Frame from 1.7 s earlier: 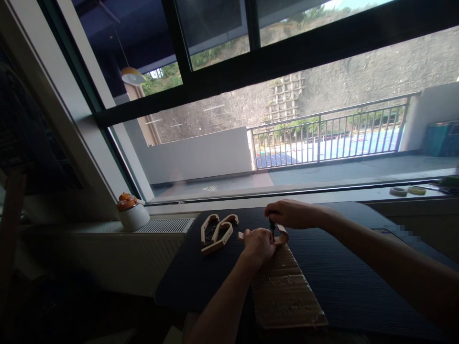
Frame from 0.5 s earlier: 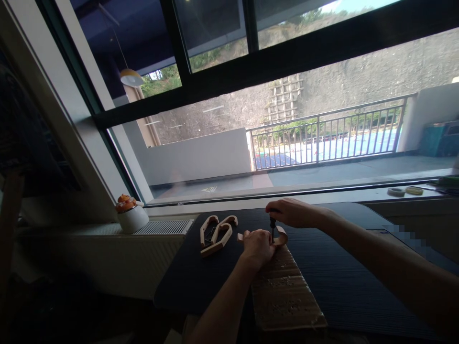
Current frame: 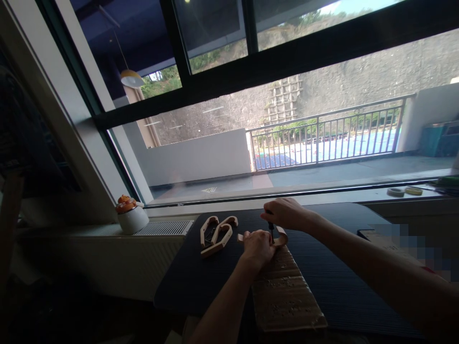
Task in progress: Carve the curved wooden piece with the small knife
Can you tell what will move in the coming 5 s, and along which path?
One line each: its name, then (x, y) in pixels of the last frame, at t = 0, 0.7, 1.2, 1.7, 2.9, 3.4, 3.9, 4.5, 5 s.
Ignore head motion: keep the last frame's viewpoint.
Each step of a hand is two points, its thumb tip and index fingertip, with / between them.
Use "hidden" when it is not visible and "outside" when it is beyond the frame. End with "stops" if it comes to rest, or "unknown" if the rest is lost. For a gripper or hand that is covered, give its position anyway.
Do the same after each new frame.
right hand: (262, 215)/(270, 219) (266, 212)/(273, 219) (263, 218)/(265, 221) (262, 217)/(270, 221) (270, 214)/(271, 214) (268, 213)/(267, 210) (271, 211)/(261, 205) (267, 214)/(263, 208) (273, 213)/(264, 205)

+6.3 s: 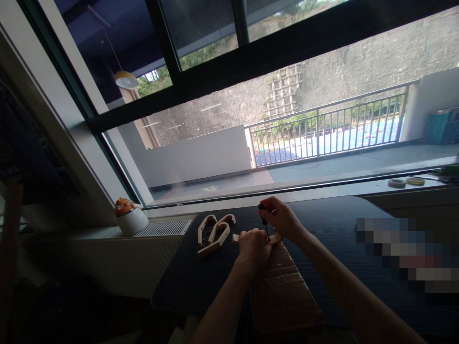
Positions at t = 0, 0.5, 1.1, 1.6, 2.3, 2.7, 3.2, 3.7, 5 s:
right hand: (261, 211)/(260, 204) (265, 209)/(258, 205) (263, 209)/(260, 205) (264, 207)/(259, 205) (263, 209)/(263, 207) (264, 209)/(259, 210) (256, 210)/(252, 209) (262, 208)/(259, 211) (263, 210)/(254, 205)

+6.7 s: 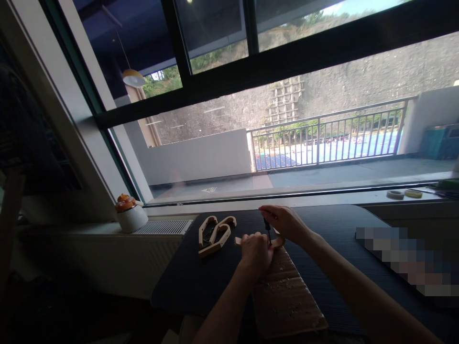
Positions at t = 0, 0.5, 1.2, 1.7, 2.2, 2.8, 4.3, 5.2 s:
right hand: (264, 212)/(258, 209) (262, 212)/(259, 210) (266, 213)/(259, 211) (266, 211)/(262, 209) (268, 211)/(268, 213) (268, 211)/(265, 210) (274, 213)/(265, 211) (269, 214)/(263, 210)

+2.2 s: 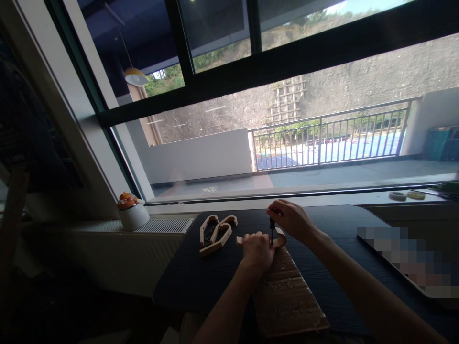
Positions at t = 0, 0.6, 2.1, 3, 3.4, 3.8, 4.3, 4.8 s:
right hand: (269, 210)/(270, 213) (270, 211)/(266, 210) (275, 213)/(266, 210) (270, 214)/(264, 210) (271, 213)/(273, 214) (268, 214)/(268, 211) (269, 214)/(260, 209) (271, 213)/(267, 212)

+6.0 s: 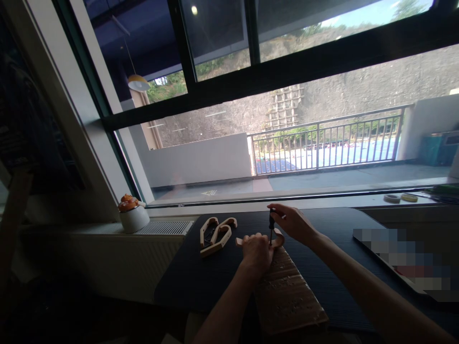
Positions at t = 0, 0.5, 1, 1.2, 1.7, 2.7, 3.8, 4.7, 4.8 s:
small black-handled tool: (271, 225) (268, 227) (271, 227) (270, 228) (271, 226) (316, 259) (264, 264) (264, 259) (265, 259)
curved wooden hook piece: (275, 242) (276, 241) (276, 242) (276, 242) (276, 243) (262, 250) (243, 252) (252, 255) (253, 255)
brown rectangular board: (287, 288) (287, 288) (287, 288) (287, 288) (287, 288) (287, 293) (255, 233) stops
left hand: (273, 246)/(269, 248) (273, 245)/(269, 247) (273, 245)/(269, 248) (273, 245)/(269, 248) (273, 245)/(269, 248) (258, 248)/(254, 255) (242, 248)/(235, 235) (248, 251)/(238, 233) (250, 251)/(240, 233)
right hand: (273, 214)/(267, 208) (265, 214)/(261, 213) (269, 213)/(270, 214) (270, 214)/(264, 213) (269, 213)/(266, 211) (317, 284)/(319, 281) (274, 280)/(270, 264) (270, 274)/(267, 259) (271, 275)/(268, 259)

